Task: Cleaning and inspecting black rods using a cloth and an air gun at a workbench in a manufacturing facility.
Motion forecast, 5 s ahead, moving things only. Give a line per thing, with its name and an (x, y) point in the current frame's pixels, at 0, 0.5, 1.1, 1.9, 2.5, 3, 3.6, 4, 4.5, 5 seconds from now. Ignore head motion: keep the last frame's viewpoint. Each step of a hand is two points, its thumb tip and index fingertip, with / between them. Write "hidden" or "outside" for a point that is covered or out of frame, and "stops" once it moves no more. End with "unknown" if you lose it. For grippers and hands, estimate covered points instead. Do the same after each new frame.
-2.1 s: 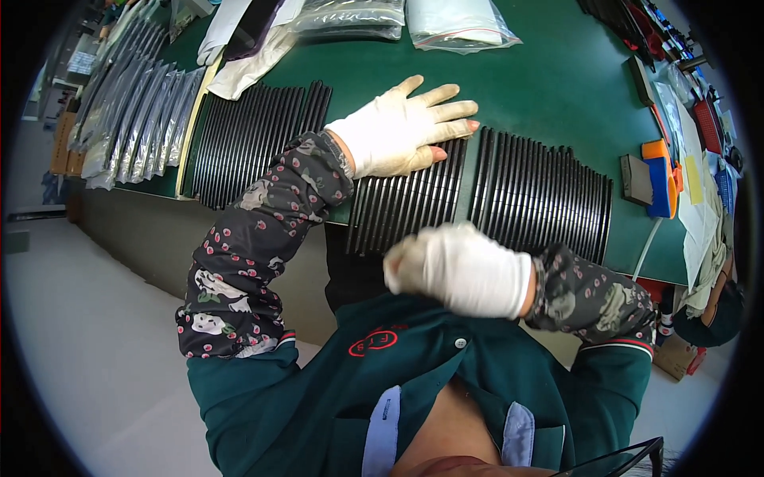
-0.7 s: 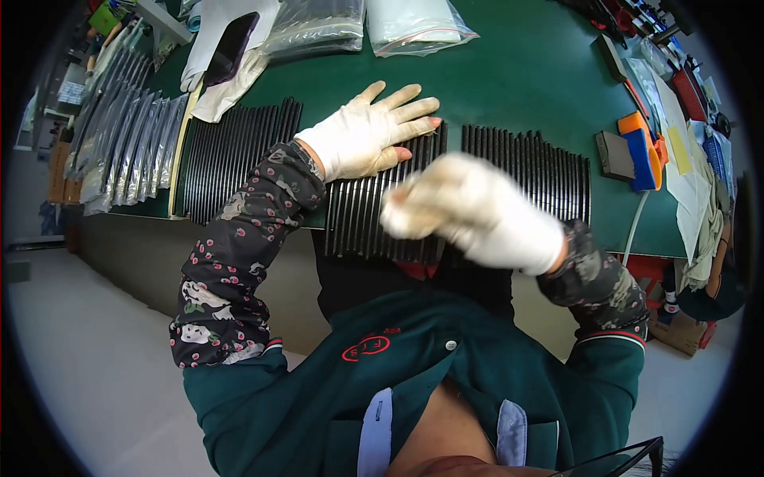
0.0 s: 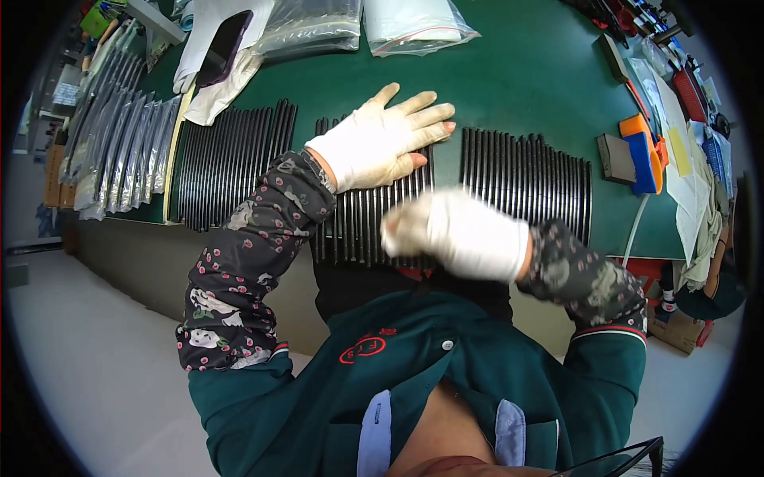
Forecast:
off-white rolled wiping cloth: (401, 236) (384, 277) (549, 155) (428, 207) (426, 268) (599, 165) (499, 173) (463, 231) (479, 284) (621, 195)
batch of black rods: (442, 191) (446, 194) (460, 214) (449, 203) (452, 199) (463, 210) (453, 207) (449, 206) (451, 209) (469, 211)
left hand: (417, 160)/(450, 126) (411, 158)/(447, 126) (494, 208)/(535, 173) (455, 155)/(490, 127) (449, 156)/(486, 126) (523, 184)/(556, 144) (498, 164)/(529, 136) (495, 159)/(531, 138) (506, 163)/(530, 140) (536, 179)/(577, 155)
right hand: (411, 251)/(393, 242) (404, 284)/(384, 276) (548, 152)/(544, 130) (444, 216)/(427, 205) (443, 285)/(430, 280) (604, 176)/(605, 132) (508, 181)/(500, 168) (481, 242)/(462, 244) (495, 292)/(481, 290) (623, 206)/(625, 180)

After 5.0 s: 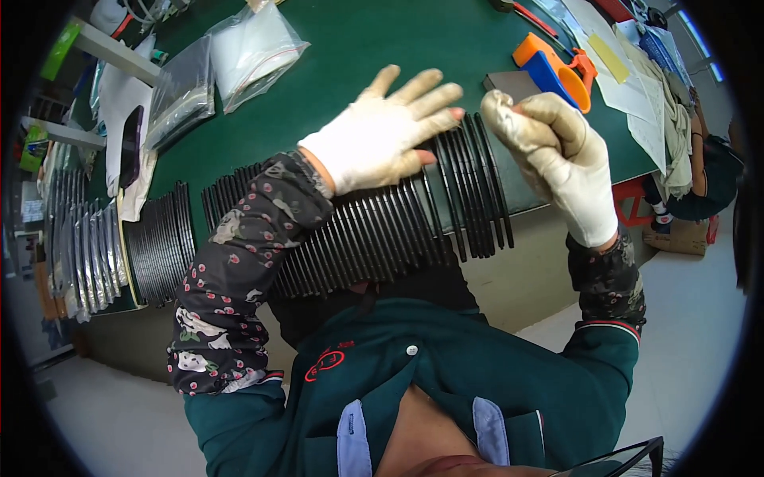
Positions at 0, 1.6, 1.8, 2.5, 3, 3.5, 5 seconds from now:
off-white rolled wiping cloth: (511, 134) (418, 182) (442, 260) (469, 269) (490, 259) (475, 194) (408, 241)
batch of black rods: (361, 217) (355, 224) (353, 222) (338, 210) (343, 209) (345, 208) (337, 219)
right hand: (520, 145)/(509, 114) (445, 238)/(429, 241) (460, 250)/(441, 256) (469, 283)/(463, 271) (483, 272)/(487, 265) (490, 219)/(481, 198) (431, 249)/(385, 229)

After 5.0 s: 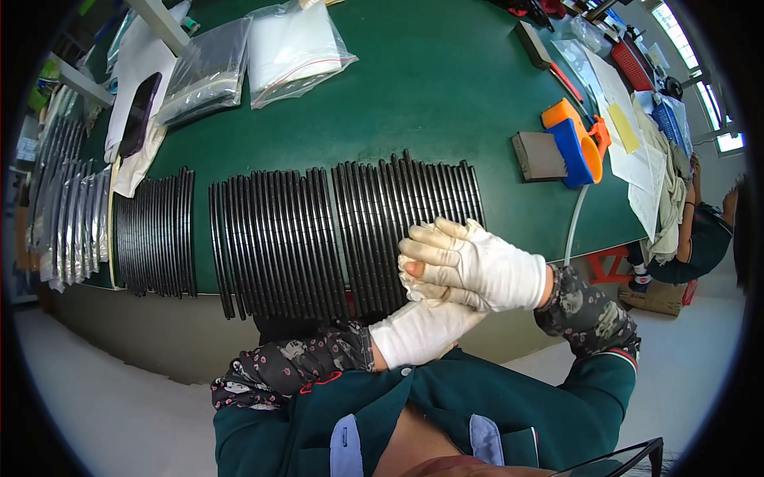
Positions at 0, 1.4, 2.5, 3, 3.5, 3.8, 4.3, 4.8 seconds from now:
off-white rolled wiping cloth: (418, 277) (370, 139) (370, 278) (326, 178) (318, 303) (298, 282) (283, 276) (265, 235)
batch of black rods: (344, 238) (350, 235) (346, 234) (343, 236) (342, 235) (340, 232) (327, 236) (329, 234)
left hand: (445, 353)/(481, 302) (442, 314)/(472, 295) (446, 326)/(468, 299) (448, 322)/(479, 300) (467, 320)/(482, 297) (469, 316)/(483, 294) (335, 328)/(350, 306) (338, 325)/(349, 306)
right hand: (436, 288)/(399, 262) (383, 144)/(374, 128) (377, 275)/(379, 267) (333, 209)/(332, 206) (334, 282)/(329, 283) (316, 283)/(312, 280) (296, 264)/(290, 260) (280, 236)/(276, 234)

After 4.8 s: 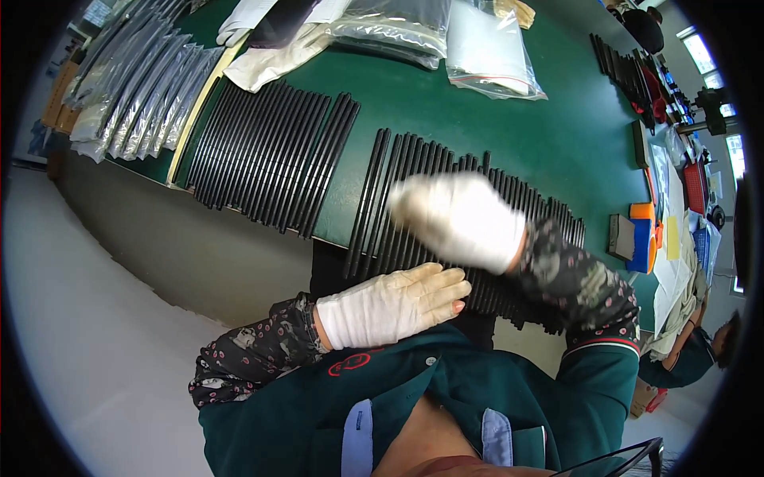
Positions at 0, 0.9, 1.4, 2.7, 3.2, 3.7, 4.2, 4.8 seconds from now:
off-white rolled wiping cloth: (403, 205) (480, 150) (397, 143) (537, 166) (479, 143) (460, 125) (417, 215) (604, 244)
batch of black rods: (463, 231) (461, 229) (464, 234) (473, 233) (472, 233) (466, 231) (468, 235) (483, 240)
left hand: (436, 317)/(457, 303) (375, 283)/(373, 250) (393, 287)/(396, 279) (413, 323)/(458, 260) (442, 311)/(483, 266) (437, 329)/(483, 298) (431, 334)/(480, 298) (481, 353)/(534, 323)
right hand: (417, 213)/(419, 210) (468, 143)/(474, 136) (398, 177)/(394, 169) (530, 131)/(518, 129) (474, 143)/(473, 137) (443, 146)/(449, 141) (422, 201)/(425, 195) (611, 224)/(609, 214)

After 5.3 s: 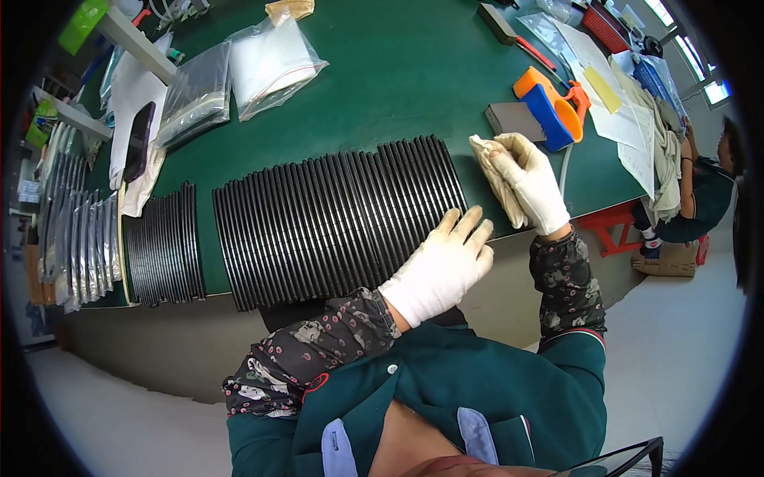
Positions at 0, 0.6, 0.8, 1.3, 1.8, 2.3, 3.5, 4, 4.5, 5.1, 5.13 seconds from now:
off-white rolled wiping cloth: (497, 176) (399, 148) (415, 112) (443, 94) (451, 75) stops
tan stained folded cloth: (290, 8) (290, 8) (290, 8) (290, 8) (293, 13) (349, 19) (221, 230) (230, 246) (283, 281) (263, 253) (262, 250)
batch of black rods: (344, 224) (340, 231) (339, 226) (336, 228) (336, 228) (336, 228) (305, 236) (300, 235) (323, 226) (346, 226) (345, 226)
left hand: (465, 274)/(482, 252) (451, 311)/(488, 268) (452, 313)/(489, 266) (452, 300)/(494, 284) (366, 300)/(366, 244) (367, 291)/(364, 239) (303, 312)/(211, 305) (291, 319)/(208, 305) (244, 305)/(193, 259) (275, 199)/(291, 161) (275, 197)/(291, 159)
right hand: (490, 155)/(488, 146) (393, 165)/(404, 157) (407, 108)/(414, 106) (414, 57)/(417, 41) (322, 31)/(318, 23) outside (284, 264)/(234, 254) (293, 275)/(242, 253) (345, 296)/(294, 280) (321, 291)/(278, 268) (318, 284)/(276, 261)

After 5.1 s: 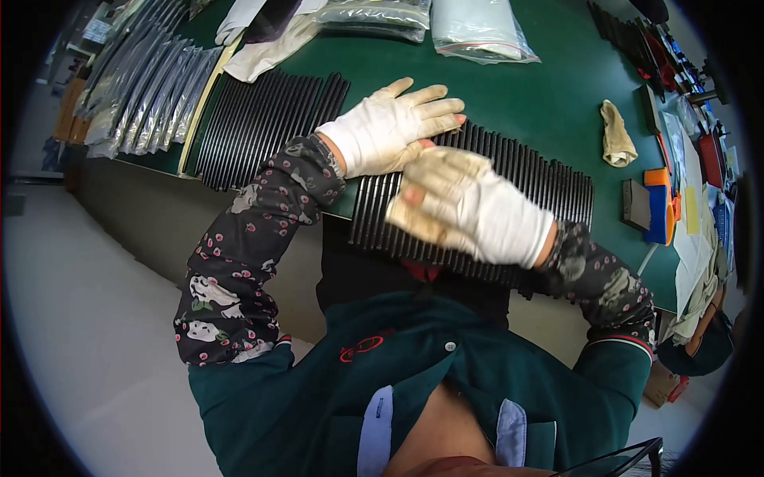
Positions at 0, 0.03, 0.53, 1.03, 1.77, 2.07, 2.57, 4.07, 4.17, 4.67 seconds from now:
tan stained folded cloth: (432, 196) (431, 192) (381, 217) (393, 234) (481, 208) (499, 185) (426, 217) (526, 165) (557, 153) (481, 181)
left hand: (420, 142)/(458, 116) (422, 140)/(459, 115) (422, 141)/(455, 116) (421, 142)/(458, 118) (424, 147)/(467, 117) (423, 177)/(466, 143) (423, 183)/(454, 115) (454, 180)/(483, 122) (461, 185)/(497, 145) (457, 154)/(482, 107)
right hand: (435, 254)/(408, 213) (435, 247)/(409, 205) (399, 271)/(351, 218) (397, 279)/(369, 257) (501, 205)/(503, 190) (482, 246)/(479, 178) (434, 258)/(407, 221) (528, 187)/(522, 133) (551, 177)/(553, 126) (463, 220)/(459, 170)

